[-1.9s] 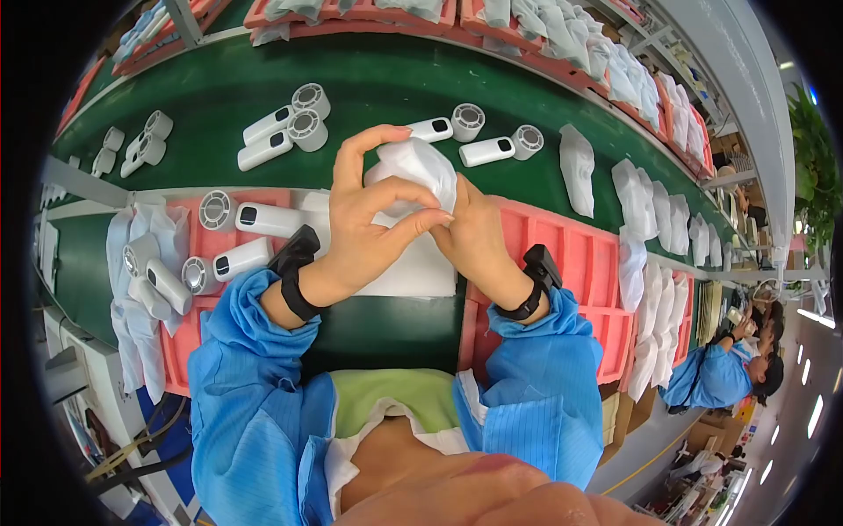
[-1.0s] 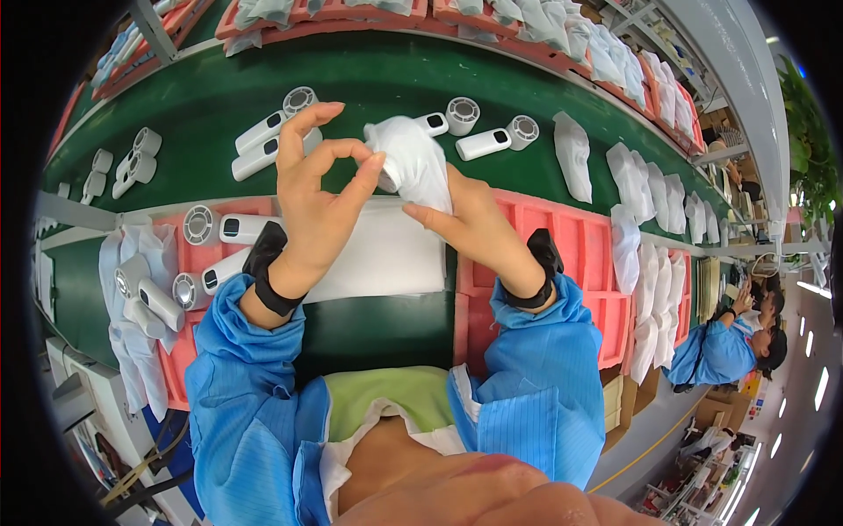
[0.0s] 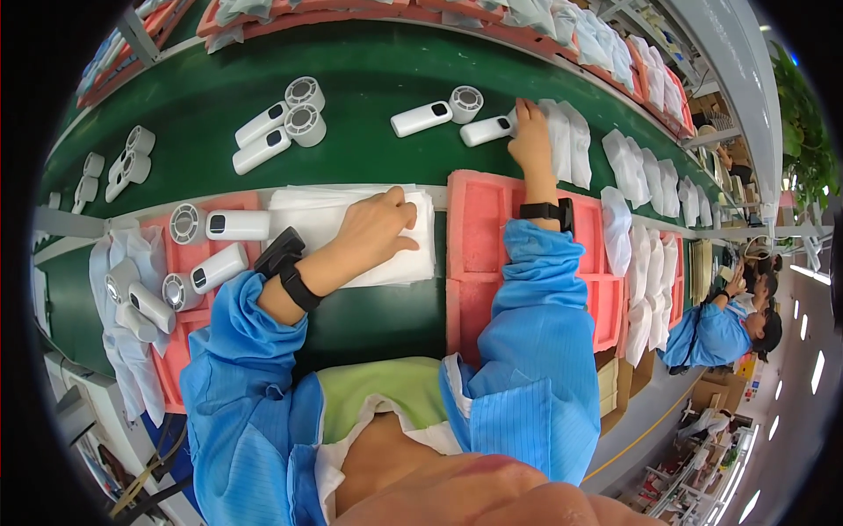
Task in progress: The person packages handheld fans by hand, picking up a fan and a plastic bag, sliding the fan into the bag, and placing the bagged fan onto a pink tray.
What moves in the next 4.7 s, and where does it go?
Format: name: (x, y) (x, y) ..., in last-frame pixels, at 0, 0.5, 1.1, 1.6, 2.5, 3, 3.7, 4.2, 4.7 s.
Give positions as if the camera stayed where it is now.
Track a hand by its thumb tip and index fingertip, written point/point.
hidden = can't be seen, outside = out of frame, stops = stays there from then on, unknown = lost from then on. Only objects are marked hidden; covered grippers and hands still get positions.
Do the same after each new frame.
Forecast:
white handheld fan: (497, 128) (502, 129) (363, 174) (330, 198) (341, 184) (315, 159) (536, 70) hidden hidden
white handheld fan: (437, 113) (437, 113) (437, 113) (437, 113) (437, 113) (437, 113) (437, 113) (497, 126) (464, 132)
white translucent plastic bag: (349, 233) (357, 232) (342, 218) (284, 188) (317, 186) (295, 162) (531, 62) (491, 165) (491, 165)
white translucent plastic bag: hidden hidden hidden hidden hidden hidden (352, 251) (347, 233) (350, 239)
left hand: (411, 248)/(403, 227) (407, 240)/(397, 229) (361, 181)/(357, 186) (309, 160)/(319, 161) (376, 225)/(381, 182) (330, 210)/(308, 154) (382, 181)/(372, 165) (411, 246)/(403, 234) (380, 207)/(373, 203)
right hand: (520, 121)/(524, 96) (523, 134)/(534, 127) (432, 198)/(450, 122) (389, 206)/(381, 150) (376, 189)/(398, 131) (379, 205)/(381, 158) (517, 113)/(541, 99) (513, 127)/(526, 99) (516, 141)/(527, 119)

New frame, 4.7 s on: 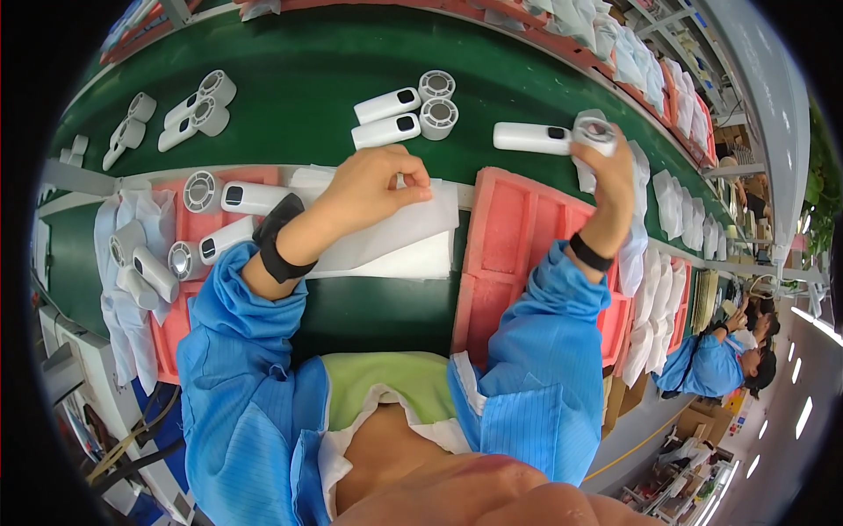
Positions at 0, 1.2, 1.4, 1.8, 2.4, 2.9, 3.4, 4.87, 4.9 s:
white handheld fan: (556, 138) (450, 151) (391, 164) (433, 129) (421, 141) (421, 147) (561, 121) hidden hidden
white handheld fan: (404, 126) (404, 126) (404, 126) (404, 126) (404, 126) (404, 126) (404, 126) (528, 182) (520, 179)
white translucent plastic bag: (391, 224) (427, 142) (370, 160) (422, 129) (401, 144) (400, 151) (560, 120) (607, 173) (607, 173)
white translucent plastic bag: hidden hidden hidden hidden hidden hidden (368, 227) (397, 238) (400, 234)
left hand: (426, 195)/(418, 189) (427, 208)/(441, 159) (402, 192)/(415, 138) (376, 161)/(357, 111) (392, 206)/(361, 162) (409, 206)/(385, 188) (440, 233)/(434, 214) (441, 201)/(433, 198) (440, 196)/(433, 194)
right hand: (567, 149)/(579, 128) (427, 165)/(485, 101) (397, 211)/(436, 117) (421, 185)/(428, 132) (434, 186)/(447, 135) (420, 190)/(442, 147) (557, 143)/(576, 132) (547, 187)/(571, 142) (538, 186)/(563, 140)

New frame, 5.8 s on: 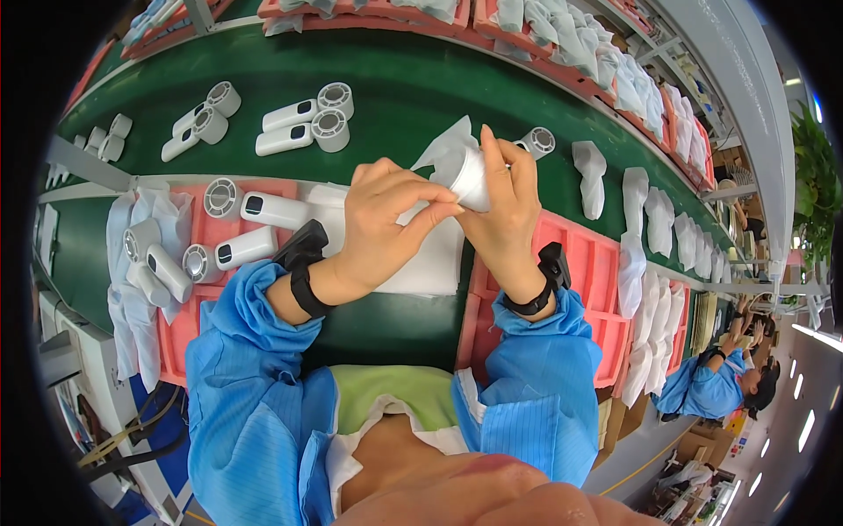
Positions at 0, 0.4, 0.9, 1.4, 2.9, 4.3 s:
white handheld fan: (464, 178) (452, 177) (455, 159) (452, 154) hidden hidden
white handheld fan: (529, 146) (529, 146) (529, 146) (529, 146) (536, 169) (405, 199)
white translucent plastic bag: (450, 160) (446, 174) (452, 155) (459, 150) (610, 187) (610, 187)
white translucent plastic bag: hidden hidden hidden (408, 243) (398, 227) (405, 175)
left hand: (441, 205)/(441, 198) (444, 210)/(461, 172) (430, 199)/(411, 146) (428, 172)/(413, 160) (425, 201)/(416, 198) (427, 208)/(428, 183)
right hand: (455, 189)/(481, 132) (444, 191)/(483, 142) (448, 202)/(471, 169) (454, 209)/(465, 169) (549, 182)/(561, 156) (419, 207)/(430, 147)

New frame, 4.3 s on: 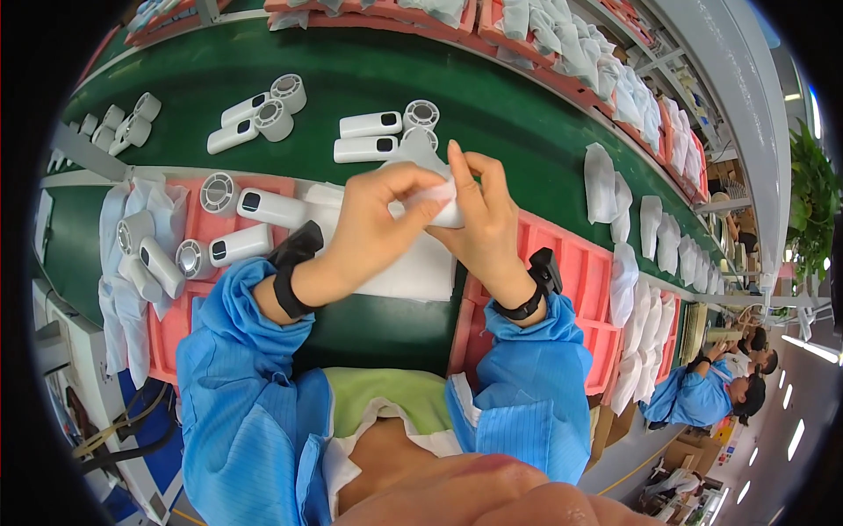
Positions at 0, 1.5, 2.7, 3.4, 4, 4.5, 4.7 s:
white handheld fan: (433, 197) (455, 160) hidden hidden hidden hidden hidden
white handheld fan: (382, 147) (382, 147) (581, 192) (465, 189) (429, 208) (435, 177) (463, 172)
white translucent plastic bag: (421, 174) (460, 160) (580, 178) stops
white translucent plastic bag: hidden (390, 258) (417, 235) (447, 155) (437, 197) (436, 173) (462, 171)
left hand: (443, 209)/(445, 183) (423, 176)/(405, 162) (448, 203)/(440, 200) (453, 224)/(465, 204) (435, 250)/(456, 185) (432, 209)/(424, 190) (430, 177)/(414, 160)
right hand: (429, 208)/(447, 147) (445, 205)/(458, 169) (593, 214)/(612, 166) (448, 211)/(470, 146) (427, 223)/(444, 161) (437, 209)/(448, 171) (444, 219)/(455, 180)

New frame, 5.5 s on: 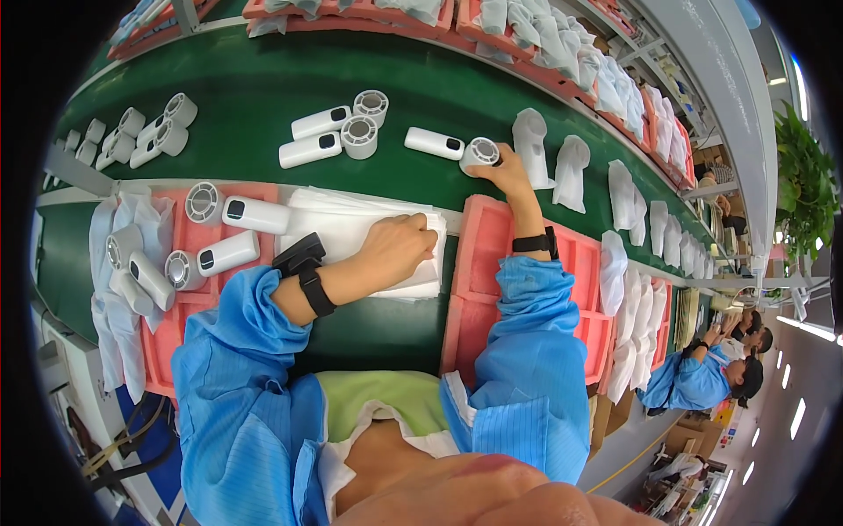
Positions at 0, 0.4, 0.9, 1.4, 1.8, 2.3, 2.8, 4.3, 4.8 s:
white handheld fan: (454, 149) (509, 140) (433, 199) (467, 177) (398, 194) (423, 172) (503, 137) hidden hidden
white handheld fan: (328, 145) (328, 145) (328, 145) (328, 145) (328, 145) (328, 145) (328, 145) (412, 203) (431, 204)
white translucent plastic bag: (366, 242) (391, 248) (410, 167) (452, 174) (414, 180) (433, 164) (503, 134) (565, 173) (565, 173)
white translucent plastic bag: hidden hidden hidden hidden hidden hidden (357, 252) (393, 172) (410, 177)
left hand: (430, 258)/(423, 247) (422, 212)/(416, 209) (396, 148)/(401, 153) (441, 242)/(467, 208) (419, 223)/(430, 162) (426, 218)/(410, 195) (438, 264)/(427, 242) (393, 162)/(390, 169) (445, 253)/(449, 247)
right hand: (472, 171)/(483, 147) (531, 163)/(541, 140) (434, 226)/(437, 165) (444, 196)/(469, 138) (423, 205)/(449, 145) (428, 207)/(444, 163) (501, 170)/(519, 151) (422, 223)/(423, 157) (414, 217)/(438, 150)

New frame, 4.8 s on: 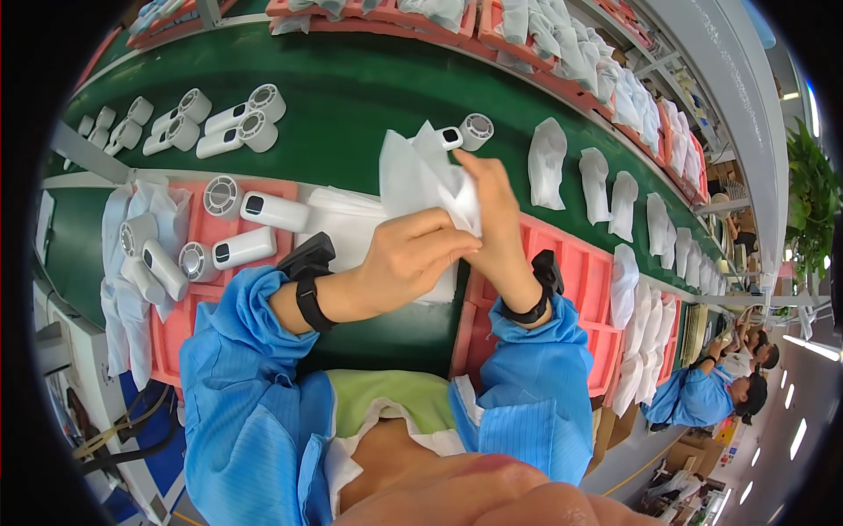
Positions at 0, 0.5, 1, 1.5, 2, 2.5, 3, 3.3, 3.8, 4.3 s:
white handheld fan: (457, 204) (459, 214) (474, 157) (469, 164) (473, 167) (482, 161) (488, 165) (551, 167) hidden hidden
white handheld fan: (457, 135) (457, 135) (457, 135) (457, 135) (457, 135) (457, 135) (457, 135) (457, 135) (480, 178) (509, 172)
white translucent plastic bag: (435, 178) (458, 209) (465, 154) (458, 160) (462, 165) (475, 158) (479, 158) (552, 165) (566, 179) (566, 179)
white translucent plastic bag: (400, 171) (393, 192) (393, 192) (393, 192) (393, 192) (393, 192) (393, 192) (386, 209) (381, 185) (381, 185)
left hand: (465, 252)/(469, 246) (457, 235)/(474, 164) (460, 195)/(447, 148) (443, 190)/(434, 169) (442, 180)/(435, 160) (445, 166)/(433, 154) (432, 153)/(417, 138) (396, 217)/(399, 195) (381, 255)/(389, 246) (404, 240)/(413, 229)
right hand: (435, 216)/(461, 153) (452, 239)/(479, 162) (466, 199)/(483, 171) (460, 205)/(474, 175) (458, 205)/(471, 176) (469, 198)/(485, 172) (476, 197)/(488, 173) (548, 175)/(564, 168) (517, 177)/(533, 148) (520, 173)/(542, 155)

